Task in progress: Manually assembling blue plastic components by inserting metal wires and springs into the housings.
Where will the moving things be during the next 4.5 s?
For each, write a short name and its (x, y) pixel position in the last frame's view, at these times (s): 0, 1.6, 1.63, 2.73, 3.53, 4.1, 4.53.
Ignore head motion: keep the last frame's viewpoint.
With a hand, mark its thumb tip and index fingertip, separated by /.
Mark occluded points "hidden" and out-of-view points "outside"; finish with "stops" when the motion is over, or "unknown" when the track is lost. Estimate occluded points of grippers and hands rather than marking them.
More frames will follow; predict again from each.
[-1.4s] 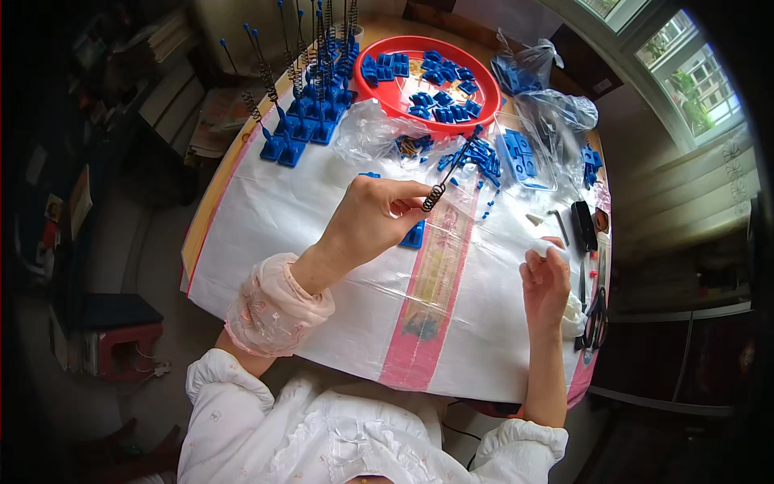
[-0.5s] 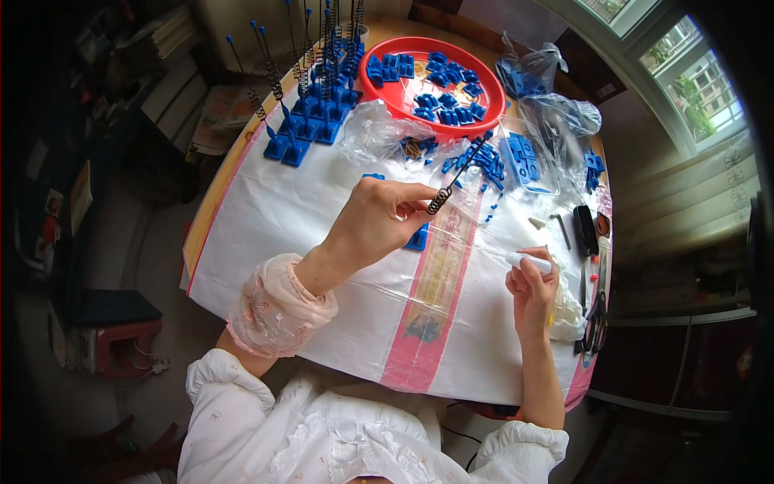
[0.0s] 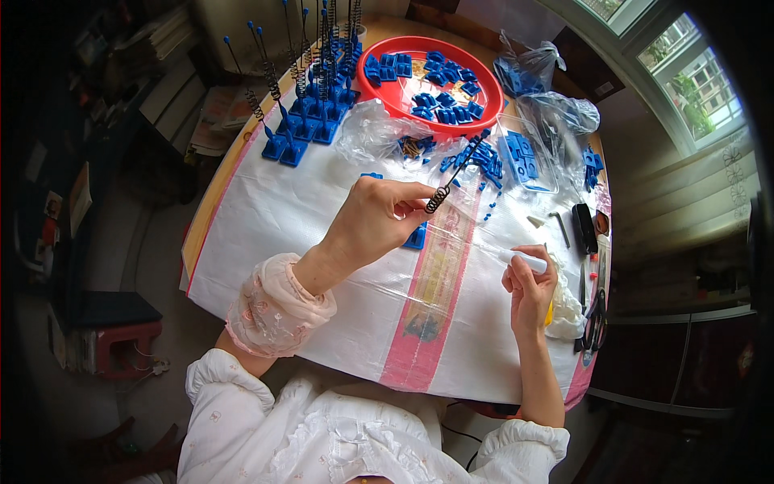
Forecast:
small white glue bottle: (530, 261) (583, 240) (584, 240) (564, 226) stops
left hand: (429, 215)/(436, 196) (426, 215)/(436, 198) (426, 215)/(436, 198) (426, 215)/(437, 200) (426, 218)/(441, 198) (412, 214)/(434, 167) (400, 212)/(403, 163)
right hand: (516, 257)/(516, 252) (589, 248)/(586, 227) (590, 248)/(587, 227) (562, 232)/(579, 224) (433, 227)/(444, 210) (426, 226)/(435, 210) (428, 225)/(434, 213)

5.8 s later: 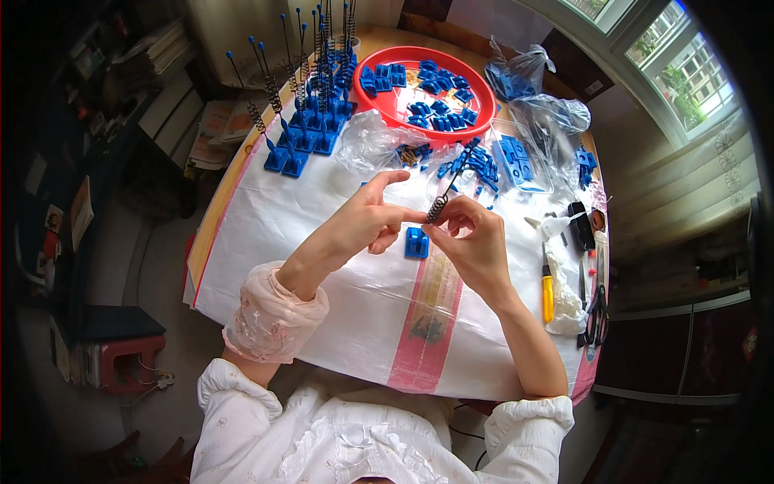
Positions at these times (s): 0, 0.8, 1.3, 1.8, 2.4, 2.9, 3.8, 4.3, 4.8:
black spring rod with blue tip: (447, 189) (458, 194) (459, 193) (459, 190) (460, 186) (460, 187) (460, 187) (467, 191) (473, 189)
left hand: (413, 216)/(407, 180) (407, 228)/(420, 185) (419, 244)/(423, 215) (428, 235)/(430, 218) (429, 229)/(429, 218) (432, 226)/(431, 215) (432, 229)/(431, 216) (413, 254)/(423, 224) (423, 255)/(421, 224)
right hand: (430, 227)/(435, 218) (436, 228)/(441, 210) (438, 227)/(441, 206) (439, 224)/(442, 204) (439, 222)/(441, 207) (440, 223)/(437, 215) (438, 222)/(436, 219) (437, 224)/(438, 225) (443, 224)/(445, 223)

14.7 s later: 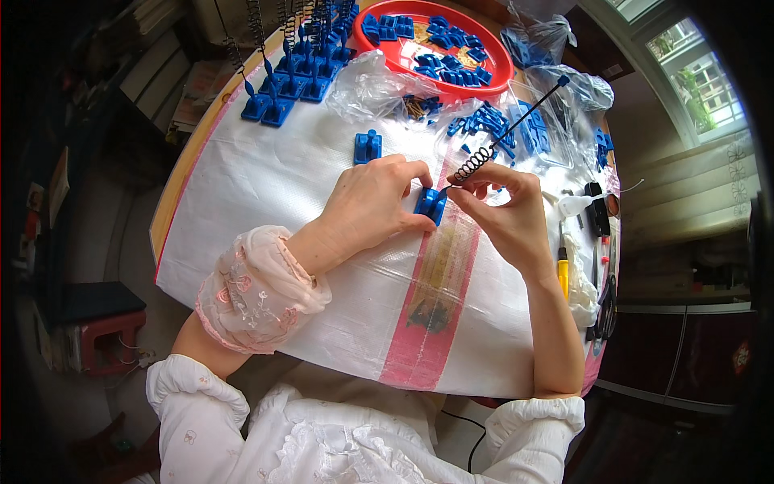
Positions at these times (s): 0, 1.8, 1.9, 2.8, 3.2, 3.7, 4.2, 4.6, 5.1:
black spring rod with blue tip: (496, 143) (521, 128) (524, 128) (552, 122) (541, 114) (524, 114) (521, 107) stops
blue plastic housing base: (431, 206) (442, 204) (442, 204) (455, 199) (456, 209) (454, 213) (454, 216) stops
left hand: (429, 227)/(425, 189) (446, 222)/(441, 190) (447, 222)/(443, 189) (465, 206)/(473, 187) (470, 202)/(477, 193) (467, 200)/(480, 199) unknown
right hand: (455, 193)/(461, 188) (473, 184)/(471, 176) (475, 182)/(473, 175) (493, 173)/(491, 166) (490, 176)/(486, 167) (487, 178)/(482, 170) (483, 180)/(476, 171) stops

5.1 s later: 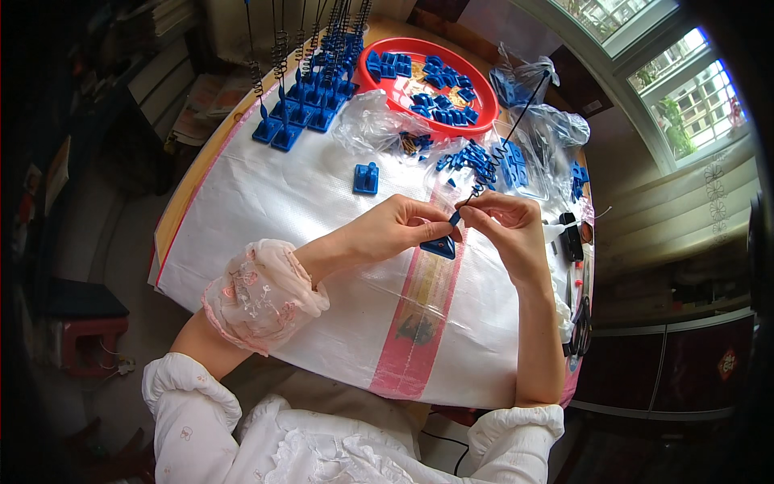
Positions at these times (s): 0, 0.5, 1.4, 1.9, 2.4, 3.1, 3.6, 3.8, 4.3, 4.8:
black spring rod with blue tip: (504, 145) (507, 145) (522, 159) (522, 159) (526, 165) (530, 168) (525, 166) (521, 163) (510, 161) (517, 166)
left hand: (451, 229)/(461, 229) (450, 229)/(460, 231) (451, 226)/(459, 227) (451, 228)/(459, 227) (453, 228)/(458, 223) (454, 229)/(460, 225) (451, 228)/(460, 233) (452, 229)/(459, 238) (448, 230)/(455, 245) (448, 231)/(454, 242)

